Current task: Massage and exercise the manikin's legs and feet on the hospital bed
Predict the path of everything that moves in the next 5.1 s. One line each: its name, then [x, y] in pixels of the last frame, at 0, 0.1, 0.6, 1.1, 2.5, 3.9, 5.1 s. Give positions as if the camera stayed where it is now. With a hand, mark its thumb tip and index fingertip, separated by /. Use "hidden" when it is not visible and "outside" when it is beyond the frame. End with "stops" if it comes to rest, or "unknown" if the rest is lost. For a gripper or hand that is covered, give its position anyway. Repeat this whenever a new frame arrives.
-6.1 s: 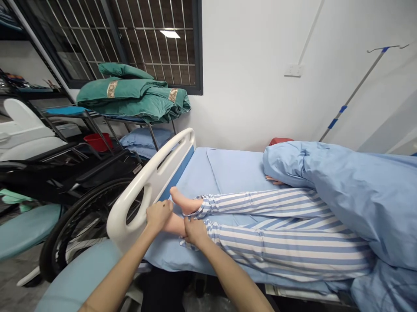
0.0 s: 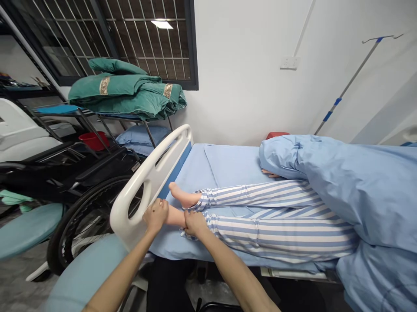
left hand: [163, 201]/[162, 204] [164, 202]/[161, 205] [165, 202]/[162, 206] [166, 199]/[164, 202] [168, 202]/[171, 207] [159, 211]/[164, 207] [159, 210]/[162, 207]
right hand: [184, 230]/[185, 214] [184, 230]/[185, 214] [186, 230]/[184, 214] [178, 228]/[179, 213] [182, 208]/[186, 197] stops

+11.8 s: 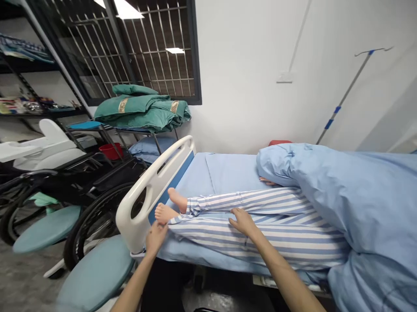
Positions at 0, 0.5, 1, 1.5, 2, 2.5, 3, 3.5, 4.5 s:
left hand: [166, 225]/[164, 227] [201, 212]/[200, 216] [200, 215]/[200, 217] [200, 216]/[201, 219] [201, 192]/[203, 197] [201, 194]/[202, 198] [205, 183]/[207, 191] unknown
right hand: [231, 219]/[230, 215] [229, 221]/[230, 223] [223, 215]/[224, 220] [200, 194]/[201, 202] [204, 187]/[203, 198] [202, 192]/[204, 196] [209, 184]/[209, 194] [206, 186]/[208, 193] [230, 179]/[229, 188]

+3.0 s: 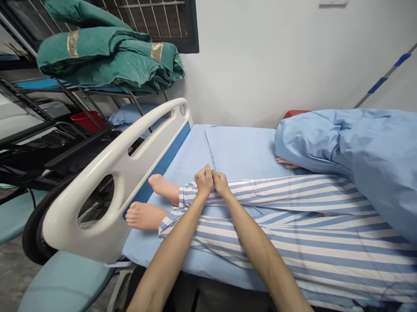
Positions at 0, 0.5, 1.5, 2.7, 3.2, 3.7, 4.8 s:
right hand: [212, 169]/[212, 182] [208, 173]/[211, 181] [243, 163]/[242, 175] [311, 168]/[306, 173] [253, 173]/[252, 177] [196, 171]/[198, 182] [259, 167]/[259, 178]

